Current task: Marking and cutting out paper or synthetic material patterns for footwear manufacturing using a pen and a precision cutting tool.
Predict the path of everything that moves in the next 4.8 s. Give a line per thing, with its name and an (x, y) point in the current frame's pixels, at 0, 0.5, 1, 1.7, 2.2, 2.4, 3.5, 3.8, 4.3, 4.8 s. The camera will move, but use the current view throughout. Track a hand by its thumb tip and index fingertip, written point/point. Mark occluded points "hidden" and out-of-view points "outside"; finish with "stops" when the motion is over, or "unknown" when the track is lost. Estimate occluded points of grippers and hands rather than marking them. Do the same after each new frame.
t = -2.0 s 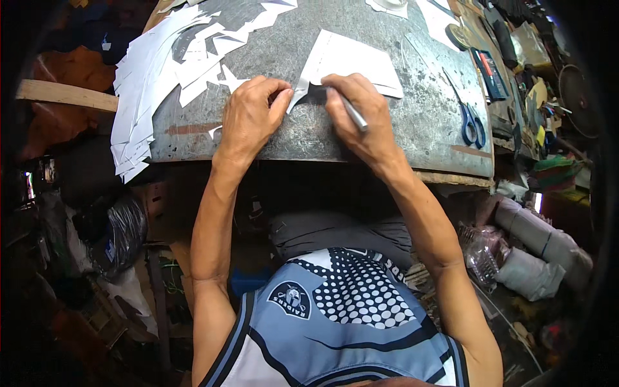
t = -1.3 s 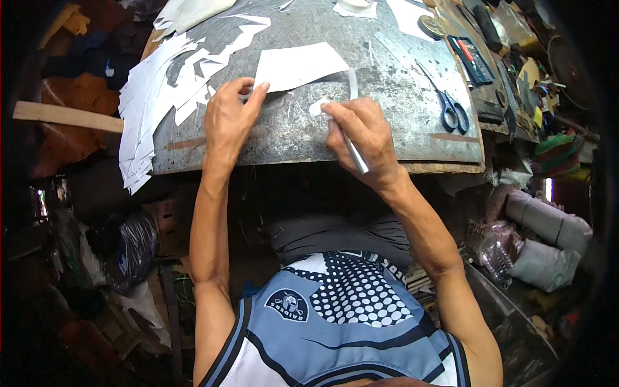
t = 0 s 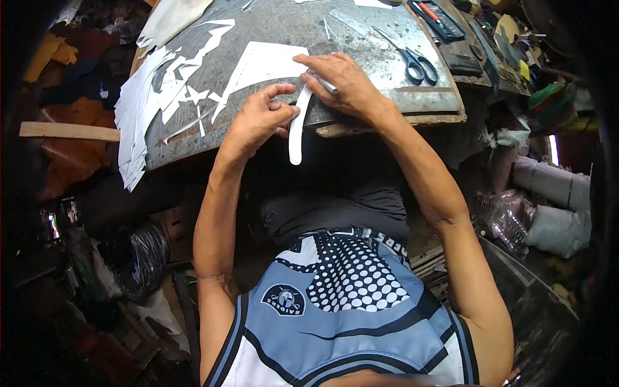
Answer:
white paper pattern piece with markings: (267, 64) (267, 64) (267, 64) (267, 64) (267, 64) (267, 64) (267, 64) (267, 64) (267, 64) (255, 78)
metal precision knife: (324, 83) (357, 56) (355, 53) outside outside outside hidden hidden (322, 74) (314, 60)
white paper strip with rounded end: (298, 124) (283, 102) (311, 50) (311, 3) (311, 1) (310, 4) hidden hidden hidden hidden
left hand: (299, 109)/(294, 93) (284, 99)/(285, 69) (295, 50)/(303, 31) outside (295, 0)/outside (283, 7)/outside (241, 151)/(236, 149) (227, 105)/(210, 100) (223, 99)/(216, 98) (211, 107)/(211, 104)
right hand: (307, 79)/(298, 60) (329, 44)/(326, 39) (332, 52)/(338, 55) outside outside outside/(348, 0) (376, 10)/(373, 1) (390, 18)/(382, 7) (325, 80)/(324, 64) (292, 68)/(295, 46)

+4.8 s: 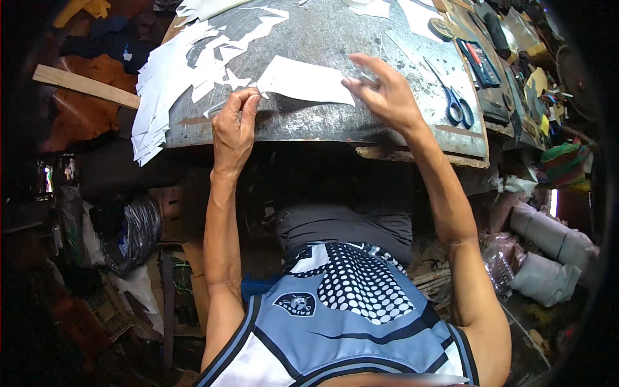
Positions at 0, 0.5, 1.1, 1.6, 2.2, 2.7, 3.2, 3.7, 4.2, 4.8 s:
white paper pattern piece with markings: (306, 80) (280, 94) (336, 115) (352, 111) (346, 54) (357, 27) (349, 21) (351, 27) (351, 25) (353, 35)
metal precision knife: (367, 78) (325, 55) (376, 70) (413, 81) (400, 44) (405, 12) stops
thin white paper offcut: (259, 91) (260, 69) (295, 84) stops
left hand: (255, 99)/(255, 96) (251, 63)/(263, 62) (228, 42)/(227, 35) (328, 112)/(329, 109) (328, 54)/(333, 57) (343, 23)/(344, 23) (341, 24)/(334, 13) (344, 33)/(346, 28) stops
right hand: (346, 81)/(351, 59) (304, 71)/(288, 59) (357, 81)/(355, 83) (387, 82)/(379, 78) (395, 46)/(394, 39) (392, 24)/(396, 9) (364, 28)/(371, 4) (362, 29)/(358, 15) (364, 26)/(367, 8) (357, 38)/(359, 17)

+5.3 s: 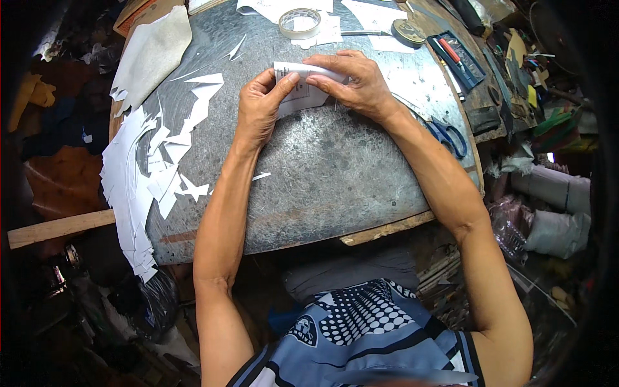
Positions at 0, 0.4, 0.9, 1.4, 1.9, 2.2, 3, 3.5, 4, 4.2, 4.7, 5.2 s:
white paper pattern piece with markings: (303, 85) (303, 84) (305, 85) (303, 82) (303, 87) (301, 84) (337, 239) (335, 254) (335, 255) stops
left hand: (293, 77)/(297, 72) (293, 78)/(300, 73) (291, 77)/(294, 74) (287, 76)/(285, 70) (286, 76)/(284, 72) (284, 75)/(284, 70) (320, 232)/(312, 226) (318, 249)/(315, 240) (315, 248)/(312, 240) (313, 246)/(311, 239) (317, 257)/(314, 249) (321, 261)/(317, 253)
right hand: (310, 86)/(307, 63) (310, 85)/(306, 61) (306, 85)/(304, 64) (309, 85)/(307, 66) (310, 81)/(309, 70) (309, 78)/(308, 69) (349, 232)/(347, 217) (351, 244)/(348, 234) (349, 245)/(347, 235) (348, 246)/(346, 238) (349, 253)/(351, 242) (346, 257)/(350, 247)

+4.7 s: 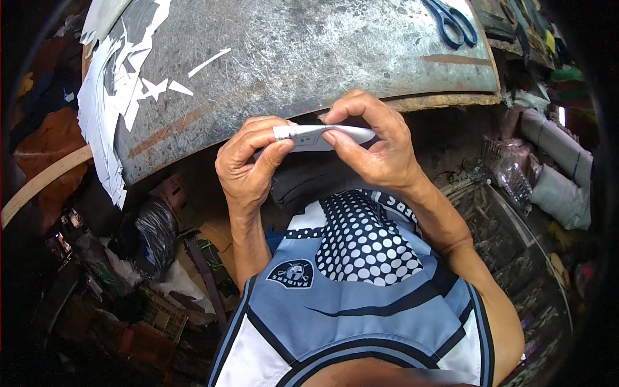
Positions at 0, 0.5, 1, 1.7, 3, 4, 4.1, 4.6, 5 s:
white paper pattern piece with markings: (313, 138) (314, 144) (314, 148) (316, 149) (321, 152) (320, 158) (322, 159) (322, 166) (322, 160)
left hand: (290, 141)/(285, 132) (296, 147)/(289, 137) (297, 143)/(289, 135) (299, 144)/(292, 136) (302, 142)/(296, 129) (312, 149)/(303, 131) (311, 149)/(306, 135) (310, 150)/(308, 140) (303, 156)/(297, 137)
right hand: (330, 135)/(331, 120) (326, 139)/(330, 127) (326, 136)/(331, 127) (328, 137)/(330, 128) (330, 135)/(333, 130) stops

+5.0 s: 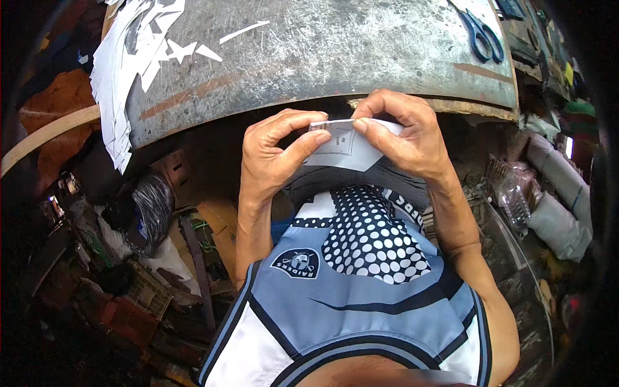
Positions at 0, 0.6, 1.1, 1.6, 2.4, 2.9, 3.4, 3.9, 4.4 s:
left hand: (327, 138)/(324, 119) (327, 128)/(326, 122) (321, 126)/(313, 114) (319, 142)/(304, 127) (318, 126)/(313, 117) (315, 122)/(311, 118) (318, 130)/(310, 124) (316, 131)/(307, 126) (320, 133)/(312, 126)
right hand: (359, 126)/(361, 120) (359, 124)/(361, 119) (356, 120)/(358, 116) (360, 111)/(360, 110) (357, 116)/(359, 112) (356, 119)/(356, 114) (346, 127)/(347, 117) (353, 125)/(354, 116) (352, 127)/(352, 120)

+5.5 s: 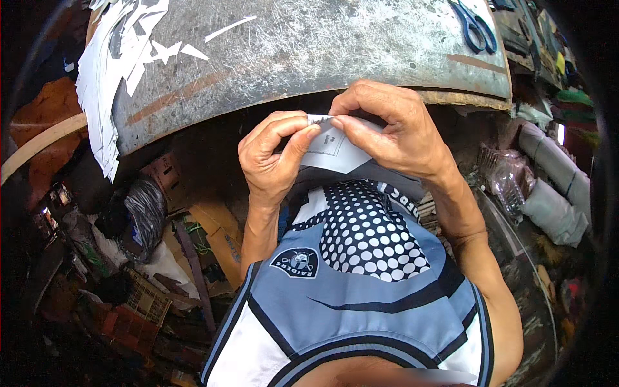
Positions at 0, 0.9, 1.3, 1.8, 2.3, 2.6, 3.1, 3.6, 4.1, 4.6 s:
right hand: (341, 123)/(342, 114) (335, 126)/(336, 114) (338, 126)/(336, 116) (336, 128)/(336, 117) (335, 127)/(334, 117) (336, 129)/(335, 118) (336, 128)/(335, 117) (335, 127)/(334, 119) (331, 126)/(332, 113) (350, 135)/(349, 125)

